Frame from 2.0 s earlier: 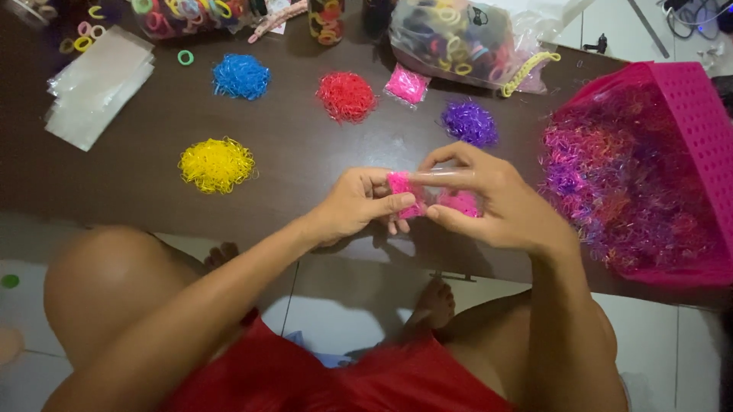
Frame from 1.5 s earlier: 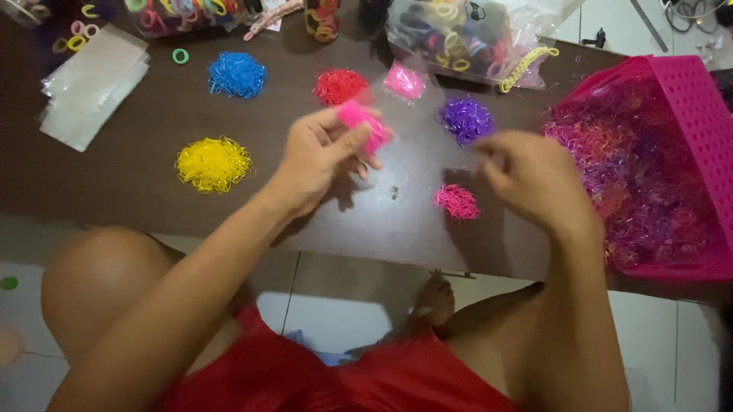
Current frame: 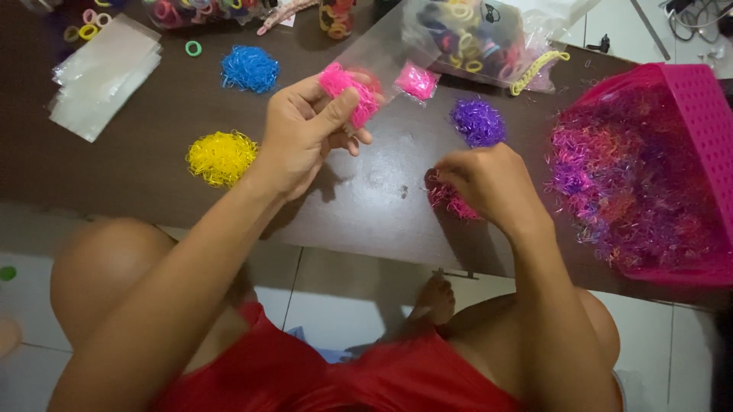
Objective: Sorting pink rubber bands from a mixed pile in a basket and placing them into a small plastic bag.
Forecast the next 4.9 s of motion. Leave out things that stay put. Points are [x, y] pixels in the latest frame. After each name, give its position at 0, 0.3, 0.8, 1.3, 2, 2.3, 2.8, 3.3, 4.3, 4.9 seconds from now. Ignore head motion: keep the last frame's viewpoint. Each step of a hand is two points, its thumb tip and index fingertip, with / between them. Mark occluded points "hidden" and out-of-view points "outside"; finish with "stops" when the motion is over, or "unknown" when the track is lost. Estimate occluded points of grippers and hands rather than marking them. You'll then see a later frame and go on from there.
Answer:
small clear plastic bag of pink rubber bands: [369, 74] [370, 75] [368, 76] [372, 77] [368, 79] [373, 81] [374, 81] [375, 82] [420, 157] [422, 156]
pinch of pink rubber bands: hidden hidden hidden hidden hidden hidden [422, 176] [434, 169] [469, 150] [480, 140]
left hand: [353, 101]/[368, 83] [356, 103]/[370, 85] [355, 103]/[369, 87] [358, 104]/[372, 85] [359, 93]/[365, 90] [360, 96]/[365, 94] [360, 96]/[368, 92] [361, 97]/[369, 91] [410, 164]/[406, 158] [411, 164]/[411, 156]
right hand: [447, 177]/[441, 166] [447, 173]/[439, 166] [449, 186]/[439, 176] [443, 177]/[446, 173] [421, 179]/[422, 175] [420, 175]/[421, 176] [431, 177]/[431, 175] [421, 178]/[433, 179] [469, 155]/[473, 143] [477, 144]/[482, 135]

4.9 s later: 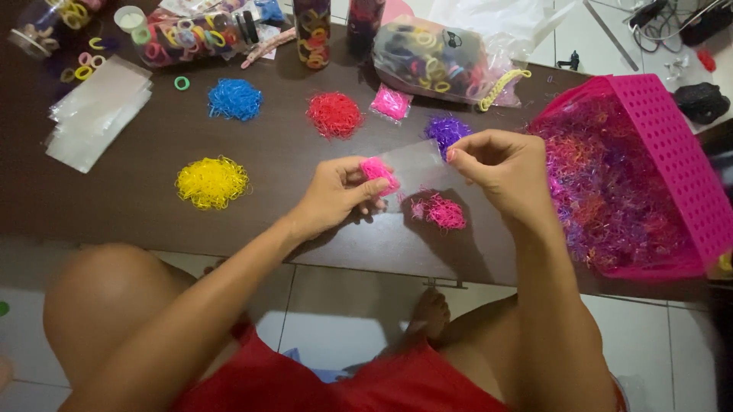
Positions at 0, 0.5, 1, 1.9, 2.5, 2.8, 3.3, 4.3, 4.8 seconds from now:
small clear plastic bag of pink rubber bands: [400, 172] [401, 175] [400, 174] [403, 185] [403, 188] [404, 184] [404, 186] [403, 187] [402, 194]
pinch of pink rubber bands: [451, 154] [435, 160] hidden hidden hidden hidden hidden hidden hidden
right hand: [449, 158]/[453, 150] [443, 163]/[437, 151] [434, 190]/[424, 175] [420, 212]/[394, 176] [425, 181]/[397, 182] [428, 176]/[406, 175] [425, 191]/[409, 190] [426, 182]/[406, 173] [412, 194]/[393, 181]

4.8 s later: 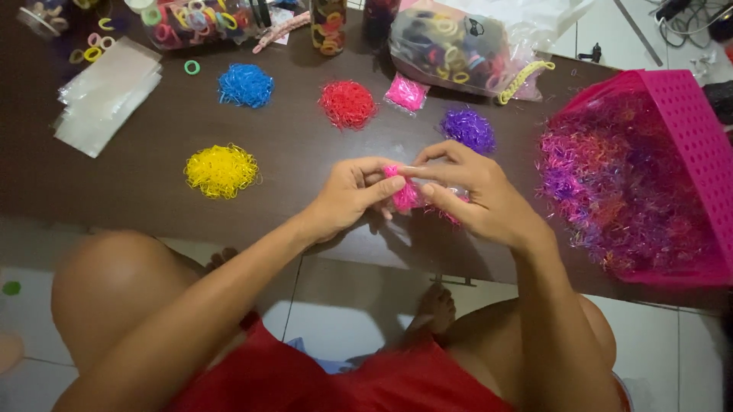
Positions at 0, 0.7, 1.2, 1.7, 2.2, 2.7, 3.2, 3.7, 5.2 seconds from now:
small clear plastic bag of pink rubber bands: [417, 187] [415, 178] [414, 157] [356, 79] [369, 96] [414, 164] [413, 165] [412, 168] [415, 174]
left hand: [403, 178]/[409, 169] [397, 173]/[404, 163] [396, 151]/[400, 142] [328, 93]/[339, 76] [348, 102]/[353, 89] [397, 161]/[400, 150] [394, 161]/[397, 151] [393, 162]/[399, 153] [396, 168]/[402, 161]
right hand: [428, 187]/[408, 173] [436, 181]/[417, 189] [481, 141]/[446, 143] [451, 185]/[443, 172] [442, 179]/[449, 179] [450, 165]/[451, 157] [449, 164]/[449, 155] [450, 154]/[435, 167] [428, 198]/[418, 183]

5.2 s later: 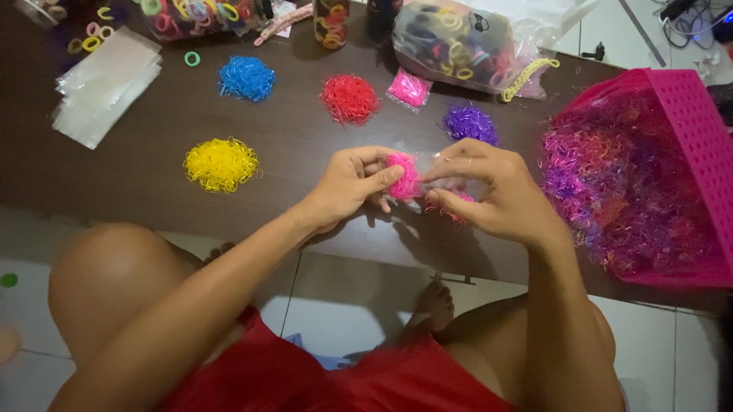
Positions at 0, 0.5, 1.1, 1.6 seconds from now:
right hand: [432, 199]/[423, 184] [426, 203]/[419, 174] [426, 198]/[420, 165] [419, 210]/[409, 165]

